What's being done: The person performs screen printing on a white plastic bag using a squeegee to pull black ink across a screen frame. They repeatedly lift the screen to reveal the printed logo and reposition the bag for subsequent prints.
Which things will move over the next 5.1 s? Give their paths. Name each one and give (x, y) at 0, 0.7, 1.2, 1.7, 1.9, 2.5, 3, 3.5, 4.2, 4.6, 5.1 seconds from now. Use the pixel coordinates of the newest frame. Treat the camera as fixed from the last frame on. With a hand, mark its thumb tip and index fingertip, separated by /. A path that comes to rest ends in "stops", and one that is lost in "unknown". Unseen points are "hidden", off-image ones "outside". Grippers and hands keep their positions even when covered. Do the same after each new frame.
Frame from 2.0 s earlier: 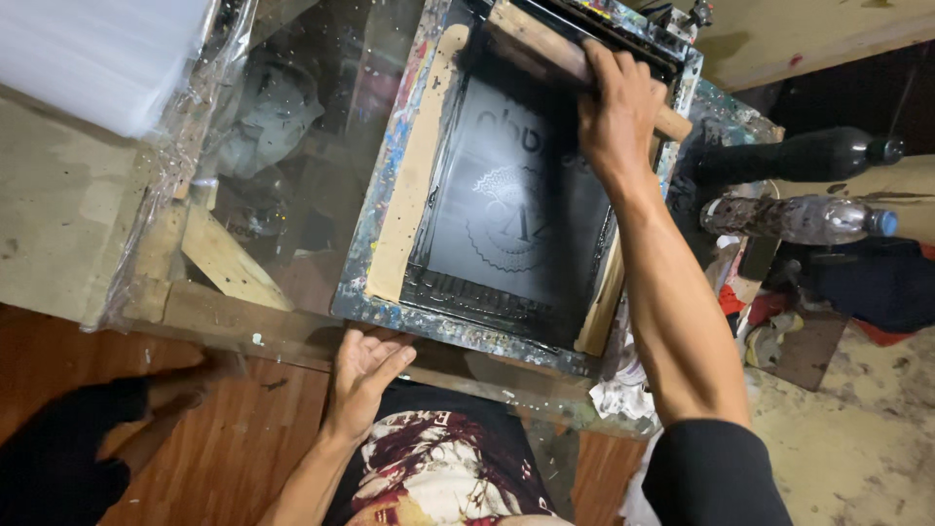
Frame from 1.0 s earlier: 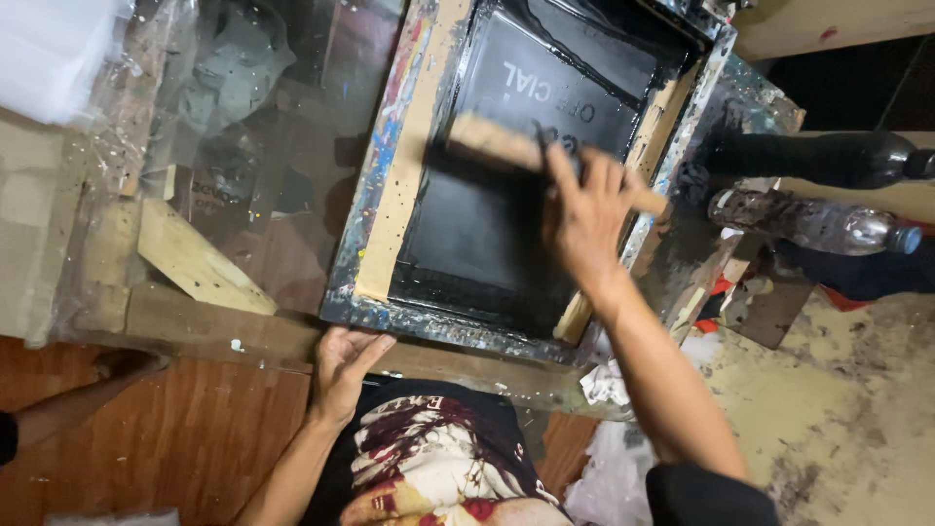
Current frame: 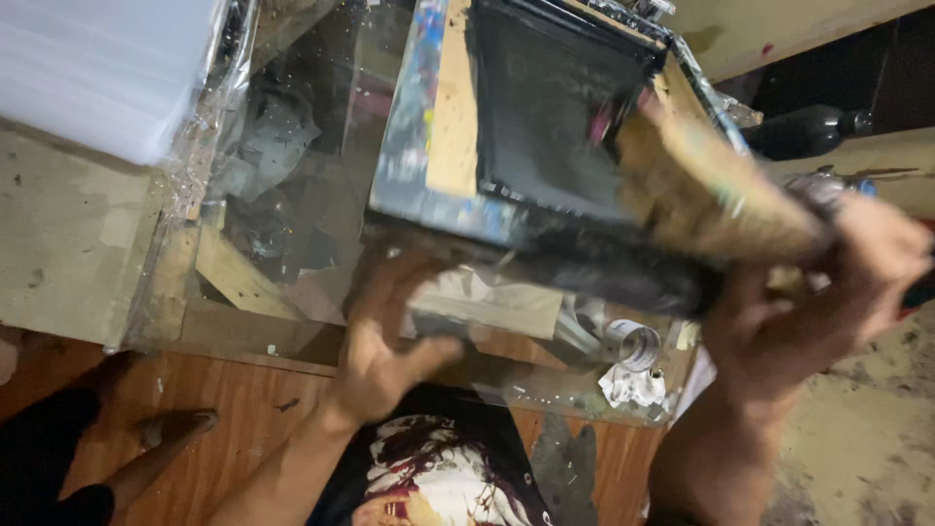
wooden squeegee: (723, 197) (793, 80) (890, 104) (838, 143) (807, 141) (629, 257) (556, 305) (547, 210) (557, 82) (529, 264) (520, 280)
paint-splattered screen printing frame: (562, 131) (604, 126) (625, 109) (621, 149) (613, 152) (558, 175) (528, 180) (523, 179) (515, 181) (526, 178) (525, 177)
clear plastic bag with logo: hidden (485, 241) (493, 235) (376, 252) (242, 232) (228, 235) stops
left hand: (461, 342)/(440, 248) (412, 284)/(406, 267) (437, 282)/(437, 265) (224, 263)/(219, 242) (61, 265)/(65, 248) (409, 363)/(411, 333) (422, 367)/(411, 336) (431, 359)/(400, 362) (425, 356)/(402, 361) (417, 361)/(403, 336) (415, 327)/(408, 324)
right hand: (776, 240)/(818, 213) (868, 158)/(894, 140) (879, 170)/outside (828, 198)/(921, 139) (813, 207)/(893, 151) (676, 288)/(703, 289) (562, 325)/(560, 291) (548, 223)/(549, 190) (565, 111)/(562, 66) (531, 277)/(524, 250) (522, 302)/(517, 259)

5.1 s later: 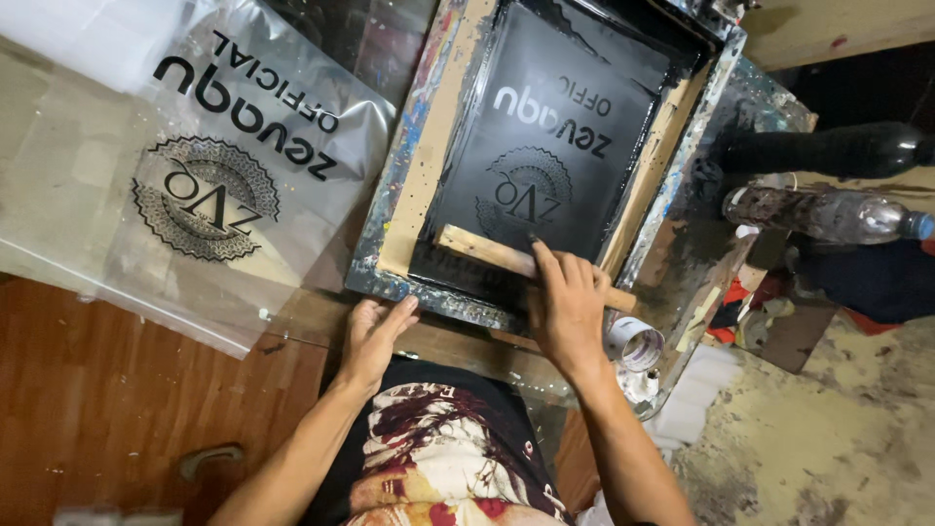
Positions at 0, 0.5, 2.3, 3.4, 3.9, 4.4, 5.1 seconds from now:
wooden squeegee: (533, 269) (552, 209) outside outside (749, 281) (646, 146) (577, 176)
paint-splattered screen printing frame: (552, 153) (555, 147) (713, 88) (707, 122) (648, 177) (553, 160) (546, 163)
clear plastic bag with logo: hidden hidden (517, 211) (288, 163) (255, 186) (255, 186) hidden
left hand: (413, 301)/(405, 296) (415, 306)/(411, 303) (404, 253)/(397, 251) (130, 241)/(127, 225) (395, 327)/(367, 248) (433, 332)/(397, 340) (417, 333)/(400, 305)
right hand: (532, 291)/(535, 246) (548, 237)/(552, 187) outside outside (795, 335)/(848, 326) (647, 165)/(662, 132) (576, 192)/(569, 163)

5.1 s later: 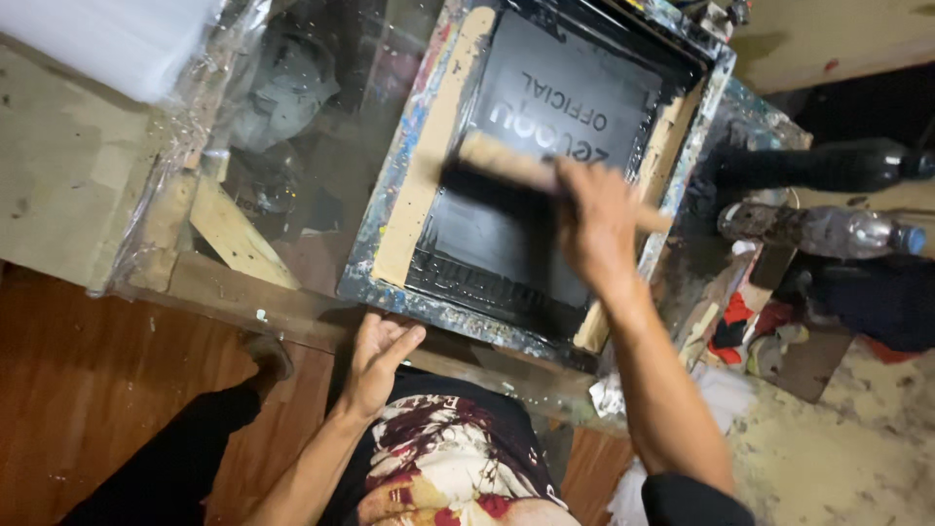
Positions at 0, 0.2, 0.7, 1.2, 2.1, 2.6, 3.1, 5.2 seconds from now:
wooden squeegee: (562, 183) (528, 277) (526, 269) (564, 164) (745, 256) (865, 204) outside hidden
paint-splattered screen printing frame: (541, 175) (542, 166) (546, 163) (548, 170) (586, 135) (697, 88) (676, 80) hidden
clear plastic bag with logo: hidden hidden hidden hidden hidden (502, 213) (507, 221) (264, 223)
left hand: (410, 339)/(395, 312) (409, 326)/(396, 306) (414, 310)/(404, 305) (413, 326)/(412, 331) (476, 383)/(486, 294) (398, 262)/(386, 243) (410, 257)/(406, 258) (397, 285)/(382, 258)
right hand: (562, 199)/(554, 170) (529, 285)/(522, 259) (516, 291)/(518, 246) (557, 197)/(561, 139) (779, 309)/(829, 269) (893, 250)/(865, 225) outside unknown

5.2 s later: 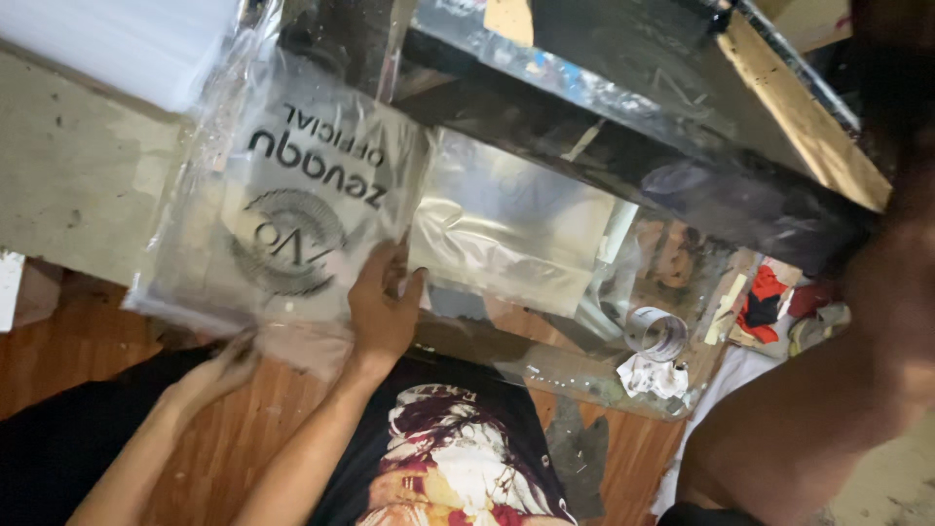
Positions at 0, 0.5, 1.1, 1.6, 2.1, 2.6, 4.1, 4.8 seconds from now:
wooden squeegee: hidden (916, 66) (900, 82) (897, 96) (887, 105) hidden (569, 215) (596, 36)
paint-splattered screen printing frame: hidden (642, 76) (627, 88) (623, 93) (620, 101) hidden (559, 151) (547, 153)
clear plastic bag with logo: (292, 219) (85, 361) hidden hidden hidden hidden hidden hidden
clear plastic bag with logo: (511, 226) (510, 231) (505, 237) (502, 241) (500, 248) (499, 251) hidden hidden
left hand: (420, 272)/(403, 247) (417, 263)/(417, 254) (409, 263)/(406, 256) (408, 255)/(403, 253) (412, 258)/(408, 253) (408, 258)/(412, 246) (441, 342)/(416, 327) (441, 330)/(416, 319)

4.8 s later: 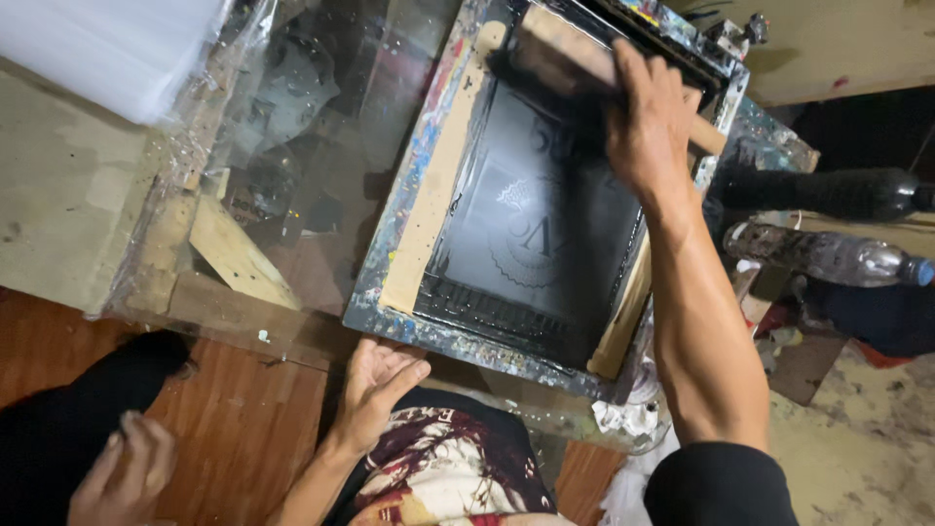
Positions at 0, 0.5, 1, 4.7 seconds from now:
wooden squeegee: (614, 80) (541, 289) (534, 281) hidden
left hand: (423, 365)/(397, 350) (407, 346)/(394, 320) (414, 328)/(407, 325) (421, 371)/(408, 338)
right hand: (609, 110)/(618, 43) (541, 309)/(535, 263) (520, 304)/(525, 258) unknown

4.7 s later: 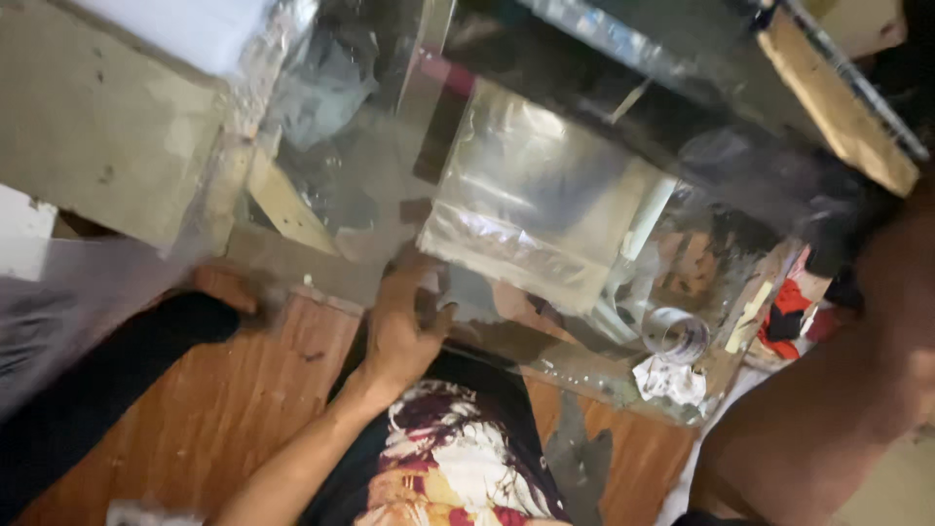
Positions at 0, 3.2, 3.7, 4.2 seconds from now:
clear plastic bag: (538, 197) (534, 260) stops
left hand: (455, 302)/(442, 269) (511, 224)/(490, 194) (511, 223)/(502, 187) (487, 249)/(509, 269)

